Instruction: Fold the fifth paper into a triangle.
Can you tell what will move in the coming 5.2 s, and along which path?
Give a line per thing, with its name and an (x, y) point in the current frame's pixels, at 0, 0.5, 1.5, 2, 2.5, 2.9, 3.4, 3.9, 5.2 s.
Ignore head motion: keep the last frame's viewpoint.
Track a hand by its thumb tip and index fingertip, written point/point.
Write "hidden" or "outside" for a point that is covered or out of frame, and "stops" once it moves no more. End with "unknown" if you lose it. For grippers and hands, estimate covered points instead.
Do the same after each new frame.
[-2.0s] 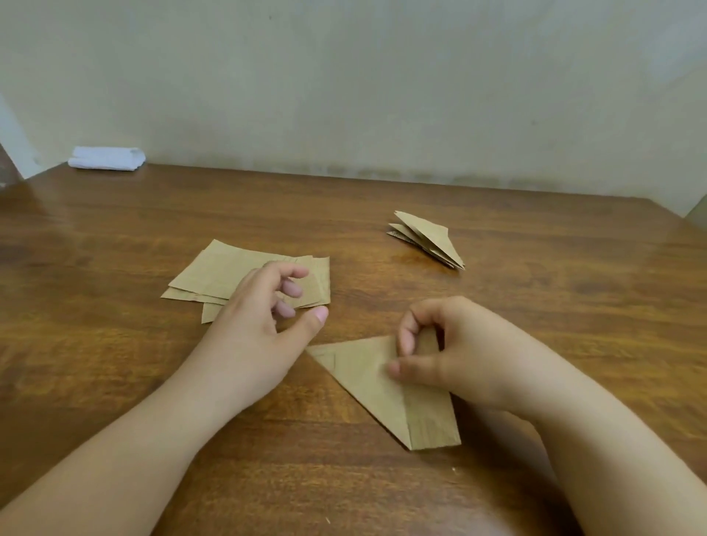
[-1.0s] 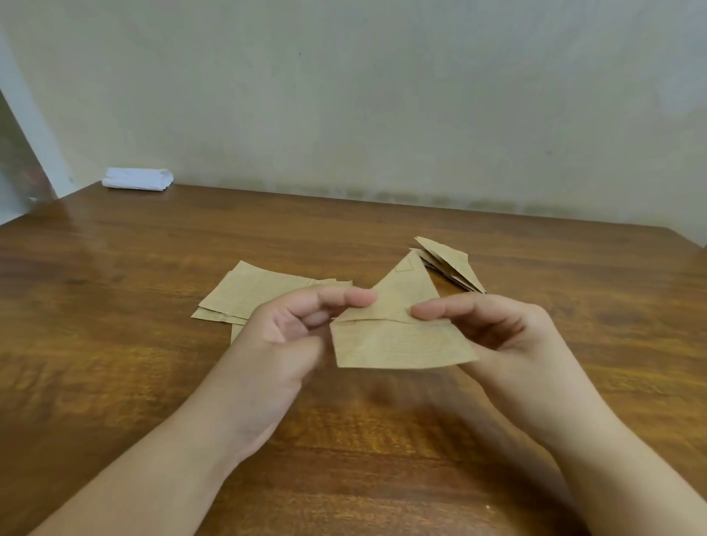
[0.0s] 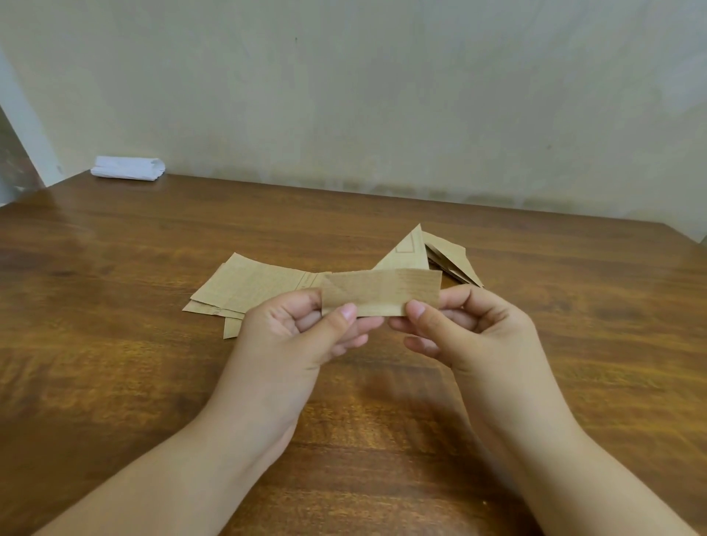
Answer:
brown kraft paper sheet: (389, 285) (395, 313) (384, 378) (394, 386) (398, 384) (388, 393) (376, 314) (366, 294) (363, 293)
left hand: (361, 308)/(371, 288) (358, 319)/(365, 295) (387, 395)/(384, 388) (372, 403)/(383, 390) (368, 394)/(377, 353) (368, 392)/(375, 342) (382, 346)/(389, 359) (370, 333)/(373, 342) (395, 375)/(397, 345)
right hand: (406, 313)/(416, 305) (406, 317)/(407, 321) (362, 408)/(387, 414) (405, 401)/(424, 406) (439, 374)/(427, 357) (384, 396)/(381, 388) (399, 348)/(393, 335) (395, 356)/(383, 351) (384, 329)/(393, 340)

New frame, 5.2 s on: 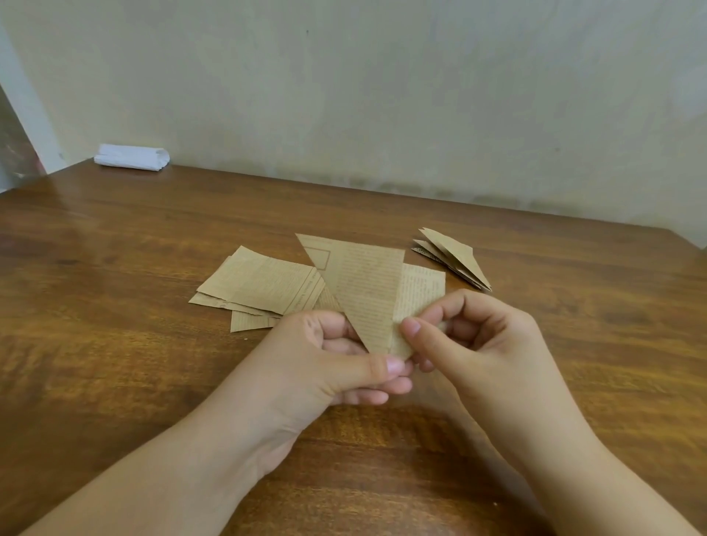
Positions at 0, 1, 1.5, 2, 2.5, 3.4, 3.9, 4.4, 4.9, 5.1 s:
brown kraft paper sheet: (378, 290) (388, 286) (386, 282) (391, 278) (385, 279) (384, 286) (391, 308) (390, 359) stops
left hand: (411, 373)/(410, 343) (415, 384)/(418, 341) (411, 373)/(409, 347) (408, 362)/(400, 368) (408, 362)/(412, 371) (394, 351)/(401, 368) (392, 364)/(388, 385) (376, 393)/(395, 402) (366, 400)/(404, 412) (375, 400)/(396, 406)
right hand: (399, 326)/(408, 338) (409, 320)/(420, 332) (409, 318)/(417, 331) (410, 314)/(418, 329) (406, 318)/(414, 331) (387, 343)/(406, 313) (397, 360)/(411, 304) (393, 386)/(412, 381) (385, 383)/(406, 395) (390, 380)/(407, 394)

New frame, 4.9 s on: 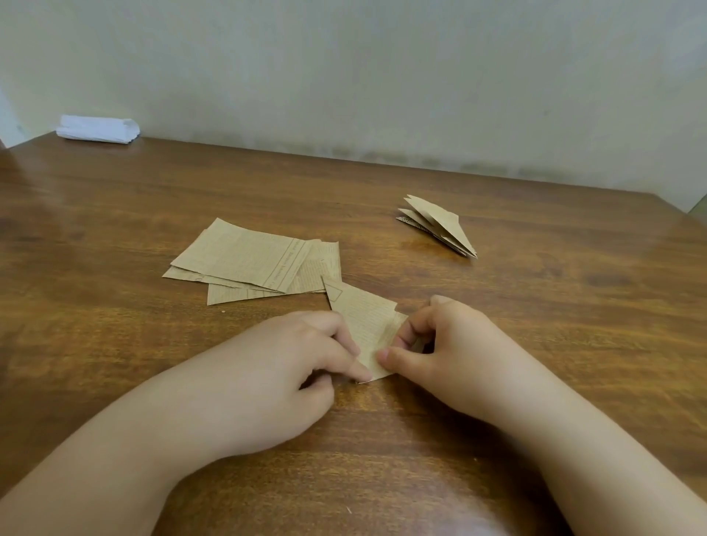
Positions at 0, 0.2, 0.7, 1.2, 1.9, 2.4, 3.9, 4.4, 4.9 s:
brown kraft paper sheet: (372, 328) (371, 327) (363, 326) (373, 332) (372, 338) (366, 328) (363, 353) (379, 349) (376, 310)
left hand: (347, 365)/(386, 377) (356, 365)/(379, 372) (342, 364)/(388, 371) (345, 367)/(391, 375) (372, 383)/(346, 390) (361, 360)/(347, 376) (357, 353)/(352, 364) (373, 337)/(359, 347) (344, 311)/(364, 299)
right hand: (368, 349)/(389, 360) (372, 346)/(390, 360) (359, 368)/(371, 370) (389, 368)/(402, 374) (381, 397)/(369, 370) (356, 347)/(348, 342) (383, 350)/(359, 339) (383, 355)/(357, 331) (390, 314)/(372, 307)

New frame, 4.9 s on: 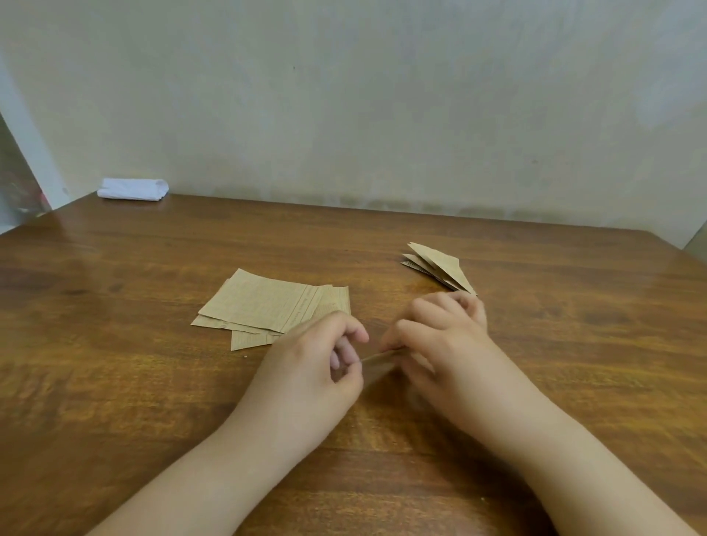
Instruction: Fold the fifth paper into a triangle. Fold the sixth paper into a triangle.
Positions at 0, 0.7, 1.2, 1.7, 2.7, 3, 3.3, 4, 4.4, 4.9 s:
brown kraft paper sheet: (384, 356) (373, 368) (387, 378) (392, 378) (435, 267) (432, 266) (443, 266) stops
brown kraft paper sheet: (263, 302) (263, 302) (263, 302) (263, 302) (263, 302) (263, 302) (263, 302) (283, 306) (294, 302) (374, 312)
left hand: (356, 356)/(373, 345) (365, 385)/(369, 394) (360, 393)/(376, 392) (352, 390)/(352, 376) (325, 325)/(332, 326) (319, 309)/(322, 301) (304, 311)/(297, 288) (267, 312)/(281, 292) (265, 302)/(274, 282) (323, 310)/(336, 277)
right hand: (397, 357)/(380, 351) (359, 395)/(372, 394) (406, 384)/(413, 395) (457, 377)/(464, 389) (458, 273)/(450, 263) (449, 272)/(443, 272) (336, 286)/(331, 275) (288, 341)/(293, 309) (346, 320)/(341, 315) (436, 333)/(430, 326)

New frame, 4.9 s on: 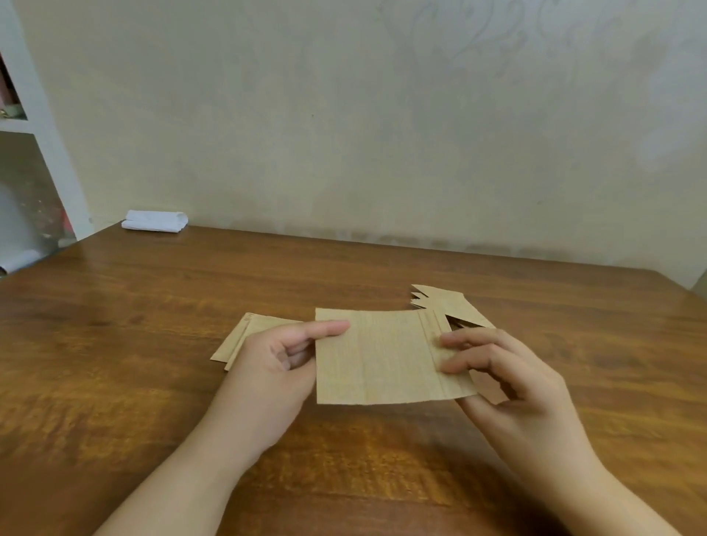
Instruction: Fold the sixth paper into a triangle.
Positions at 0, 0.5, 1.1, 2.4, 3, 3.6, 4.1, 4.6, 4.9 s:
brown kraft paper sheet: (389, 356) (415, 371) (407, 342) (385, 424) (379, 426) (375, 430) (373, 430) (375, 429) (376, 421)
left hand: (340, 353)/(354, 321) (348, 365)/(373, 333) (383, 396)/(409, 352) (413, 407)/(392, 330) (392, 414)/(398, 368) (417, 415)/(400, 363) (404, 392)/(396, 366) (392, 397)/(393, 373) (390, 389)/(392, 368)
right hand: (450, 379)/(444, 372) (465, 389)/(452, 341) (457, 378)/(441, 340) (431, 414)/(458, 426) (444, 374)/(456, 400) (413, 398)/(431, 404) (424, 401)/(440, 415) (431, 396)/(444, 355) (441, 382)/(448, 340)

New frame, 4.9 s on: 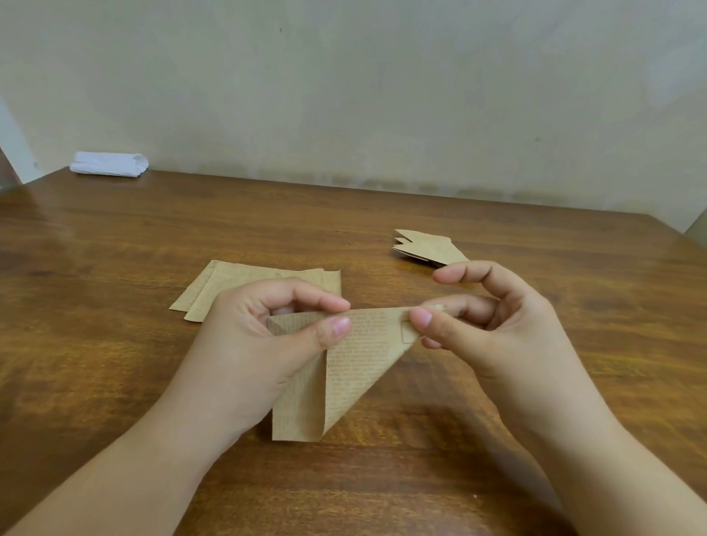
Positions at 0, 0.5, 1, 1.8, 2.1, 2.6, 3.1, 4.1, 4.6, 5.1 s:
brown kraft paper sheet: (337, 365) (336, 364) (333, 367) (333, 354) (334, 357) (331, 369) (337, 372) (337, 390) stops
left hand: (358, 330)/(361, 307) (353, 326)/(359, 301) (352, 325)/(356, 299) (346, 318)/(352, 293) (351, 320)/(354, 296) (356, 327)/(354, 291) (360, 330)/(358, 305) (368, 350)/(366, 306) (369, 348)/(366, 329) (369, 349)/(368, 328)
right hand: (418, 321)/(429, 277) (432, 301)/(433, 280) (433, 297)/(425, 278) (425, 312)/(411, 318) (424, 296)/(419, 319) (409, 304)/(404, 334) (401, 337)/(393, 353) (395, 345)/(390, 363) (396, 343)/(387, 361) (386, 344)/(392, 366)

